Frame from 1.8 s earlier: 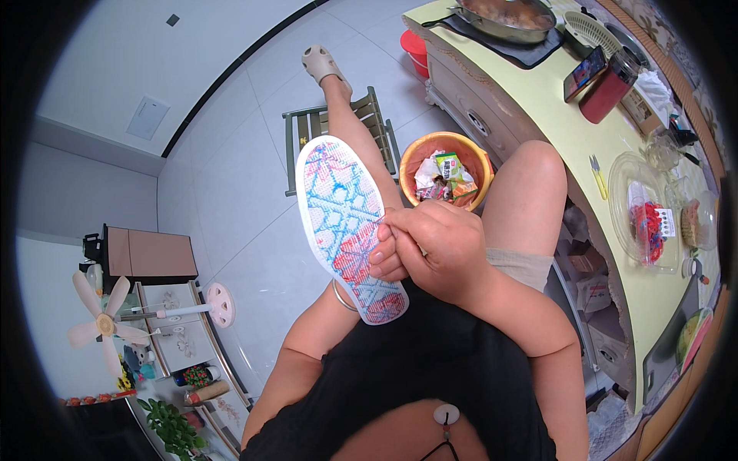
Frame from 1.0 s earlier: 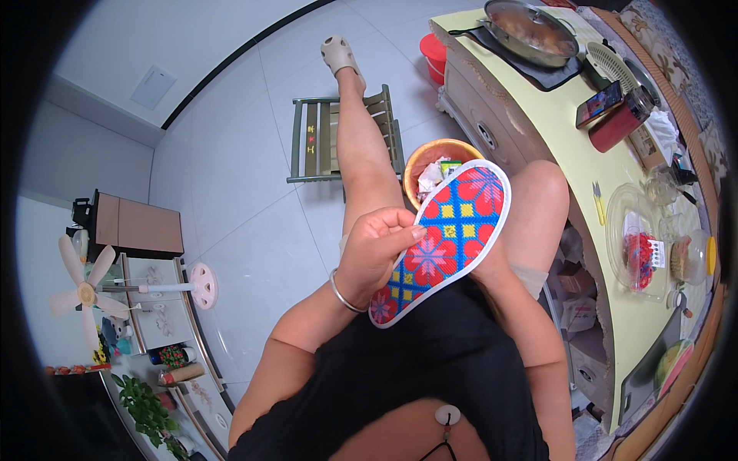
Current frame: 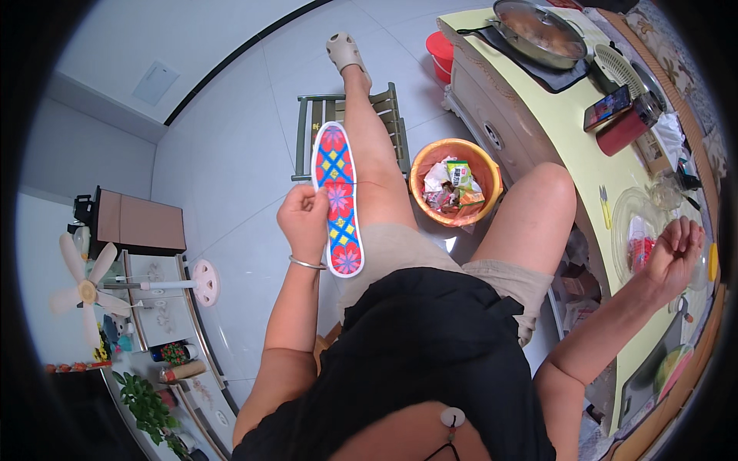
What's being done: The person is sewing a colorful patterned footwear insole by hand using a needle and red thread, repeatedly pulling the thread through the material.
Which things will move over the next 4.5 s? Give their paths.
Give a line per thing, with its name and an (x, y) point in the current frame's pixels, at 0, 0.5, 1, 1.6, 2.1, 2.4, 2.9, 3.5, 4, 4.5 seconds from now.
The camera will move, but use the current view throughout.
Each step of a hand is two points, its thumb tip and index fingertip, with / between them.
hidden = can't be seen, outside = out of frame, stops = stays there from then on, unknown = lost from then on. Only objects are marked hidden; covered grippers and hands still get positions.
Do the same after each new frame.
colorful embroidered insole: (338, 198) (419, 209) (394, 213) (394, 213) (358, 191) (392, 216) (397, 228) (399, 229) (403, 205) (330, 192)
needle with red thread: (519, 201) (429, 222) (460, 195) (424, 196) (423, 199) (381, 225) (386, 227) (316, 217) (424, 221) (518, 225)
left hand: (328, 189)/(327, 196) (392, 214)/(385, 214) (377, 200)/(381, 204) (375, 204)/(379, 209) (348, 214)/(344, 209) (385, 239)/(383, 232) (388, 229)/(386, 233) (270, 203)/(261, 198) (390, 221)/(386, 218) (317, 189)/(316, 195)
right hand: (689, 229)/(689, 232) (435, 219)/(426, 188) (490, 183)/(480, 181) (434, 187)/(428, 189) (481, 167)/(471, 164) (430, 207)/(432, 212) (431, 224)/(436, 230) (441, 224)/(444, 231) (448, 226)/(442, 228) (671, 264)/(674, 254)

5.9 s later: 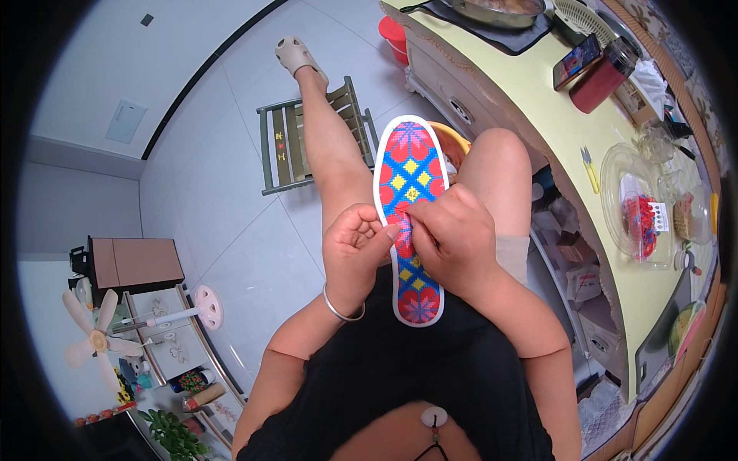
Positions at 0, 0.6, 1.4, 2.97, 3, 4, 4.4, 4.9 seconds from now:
colorful embroidered insole: (411, 214) (405, 204) (427, 226) (332, 227) (332, 227) (409, 234) (402, 233) (388, 210)
needle with red thread: (405, 212) (405, 218) hidden (361, 221) (361, 221) (440, 182) (467, 169) (409, 215)
left hand: (394, 224)/(390, 218) (392, 225)/(382, 222) (398, 220)/(402, 209) (354, 216)/(363, 233) (354, 216)/(363, 233) (382, 232)/(388, 222) (380, 226)/(376, 225) (368, 203)/(361, 209)
right hand: (423, 216)/(418, 210) (415, 222)/(418, 219) (450, 177)/(434, 164) (385, 224)/(379, 217) (385, 225)/(380, 218) (415, 221)/(408, 200) (462, 179)/(467, 162) (472, 212)/(467, 210)

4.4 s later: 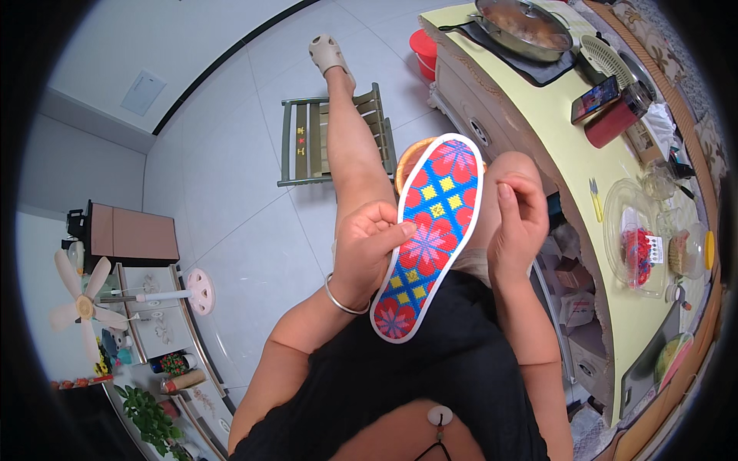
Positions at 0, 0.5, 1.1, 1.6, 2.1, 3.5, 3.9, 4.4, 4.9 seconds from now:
colorful embroidered insole: (430, 234) (415, 212) (392, 206) (420, 213) (419, 214) (446, 239) (324, 201) (356, 216) (366, 220)
needle with red thread: (495, 183) (452, 213) (500, 209) (421, 208) (420, 210) hidden (487, 190) (448, 205) (396, 216)
left hand: (410, 225)/(406, 223) (397, 203)/(390, 208) (374, 196)/(368, 201) (403, 213)/(396, 215) (402, 216)/(395, 217) (420, 229)/(422, 219) (309, 194)/(313, 187) (366, 202)/(377, 213) (383, 211)/(389, 237)
right hand: (489, 191)/(495, 177) (505, 217)/(503, 214) (585, 198)/(587, 185) (435, 216)/(435, 207) (434, 219)/(434, 209) (455, 207)/(439, 194) (604, 187)/(605, 192) (475, 205)/(475, 195) (415, 223)/(415, 217)

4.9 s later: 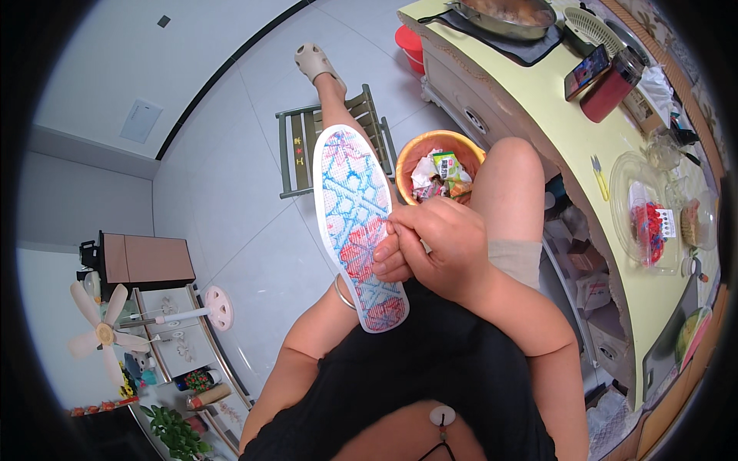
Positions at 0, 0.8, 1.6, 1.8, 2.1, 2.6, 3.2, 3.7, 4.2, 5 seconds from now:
colorful embroidered insole: (359, 227) (432, 237) (435, 240) (435, 241) (435, 241) (435, 243) (437, 245) (438, 246) (438, 247) (373, 229)
needle with red thread: (384, 221) hidden hidden hidden hidden hidden hidden hidden hidden (400, 224)
left hand: (375, 216)/(382, 242) (409, 228)/(410, 224) (415, 226)/(412, 227) (413, 227)/(413, 227) (413, 228)/(414, 228) (414, 230)/(415, 229) (418, 231)/(416, 233) (419, 231)/(419, 232) (421, 236)/(420, 235) (395, 229)/(385, 257)
right hand: (404, 225)/(403, 220) (437, 219)/(432, 199) (440, 218)/(436, 194) (438, 219)/(435, 194) (442, 217)/(438, 195) (445, 218)/(440, 201) (447, 220)/(443, 196) (444, 222)/(440, 196) (444, 217)/(440, 191) (409, 225)/(418, 224)

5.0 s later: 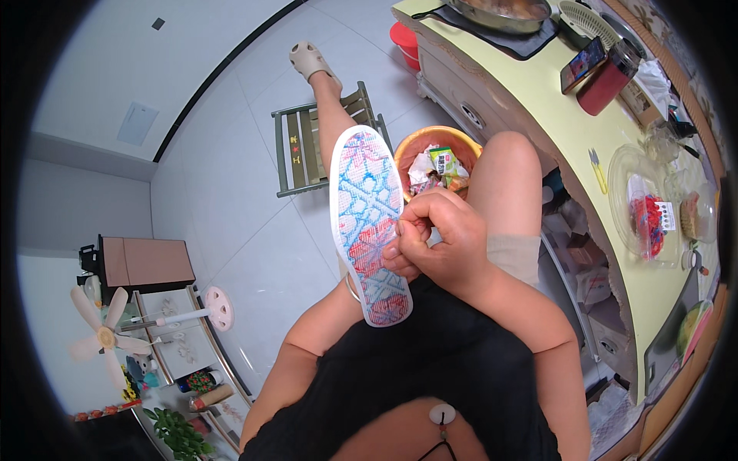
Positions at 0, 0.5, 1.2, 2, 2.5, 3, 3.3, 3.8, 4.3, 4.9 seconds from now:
colorful embroidered insole: (369, 226) (363, 226) (405, 225) (431, 241) (432, 237) (431, 235) (434, 237) (434, 239) (374, 225) (407, 224)
needle with red thread: (395, 220) (394, 224) (427, 216) hidden hidden hidden hidden hidden (389, 216) hidden
left hand: (391, 225)/(382, 253) (393, 225)/(381, 254) (389, 214)/(397, 221) (412, 234)/(405, 235) (412, 231)/(411, 226) (409, 226)/(416, 217) (410, 229)/(419, 222) (407, 230)/(418, 226) (376, 209)/(392, 241) (392, 216)/(402, 223)
right hand: (404, 221)/(413, 220) (406, 226)/(415, 225) (419, 222)/(424, 216) (433, 213)/(428, 195) (437, 205)/(425, 191) (444, 205)/(432, 186) (450, 205)/(435, 188) (447, 206)/(433, 189) (407, 219)/(404, 215) (422, 221)/(412, 212)

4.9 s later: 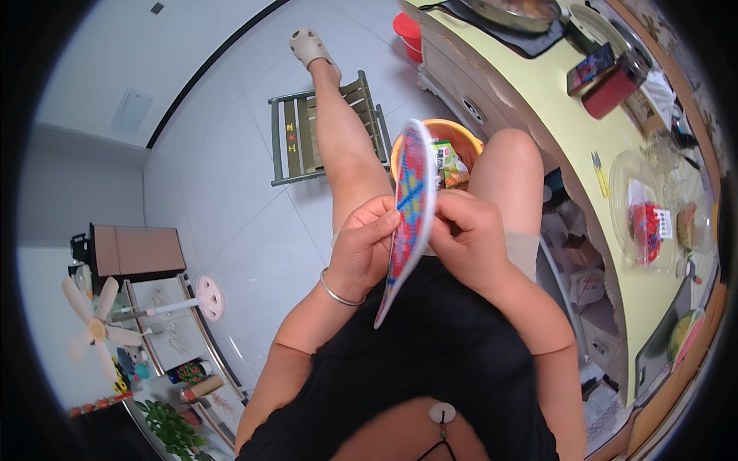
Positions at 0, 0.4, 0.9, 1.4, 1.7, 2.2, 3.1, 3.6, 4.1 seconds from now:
colorful embroidered insole: (411, 219) (432, 235) (430, 238) (430, 238) (406, 206) (385, 192) (407, 206) stops
needle with red thread: hidden hidden hidden hidden (467, 177) (441, 196) (404, 201) stops
left hand: (395, 210)/(405, 218) (409, 220)/(414, 219) (408, 222)/(413, 221) (413, 228)/(415, 222) (390, 206)/(384, 205) (366, 193)/(360, 198) (386, 206)/(382, 205) (386, 205)/(382, 205) (391, 210)/(382, 211)
right hand: (427, 217)/(418, 207) (443, 225)/(438, 205) (449, 238)/(451, 188) (439, 229)/(446, 188) (462, 186)/(464, 170) (544, 185)/(536, 182) (426, 206)/(425, 198) (424, 204)/(422, 199) (418, 211)/(418, 204)

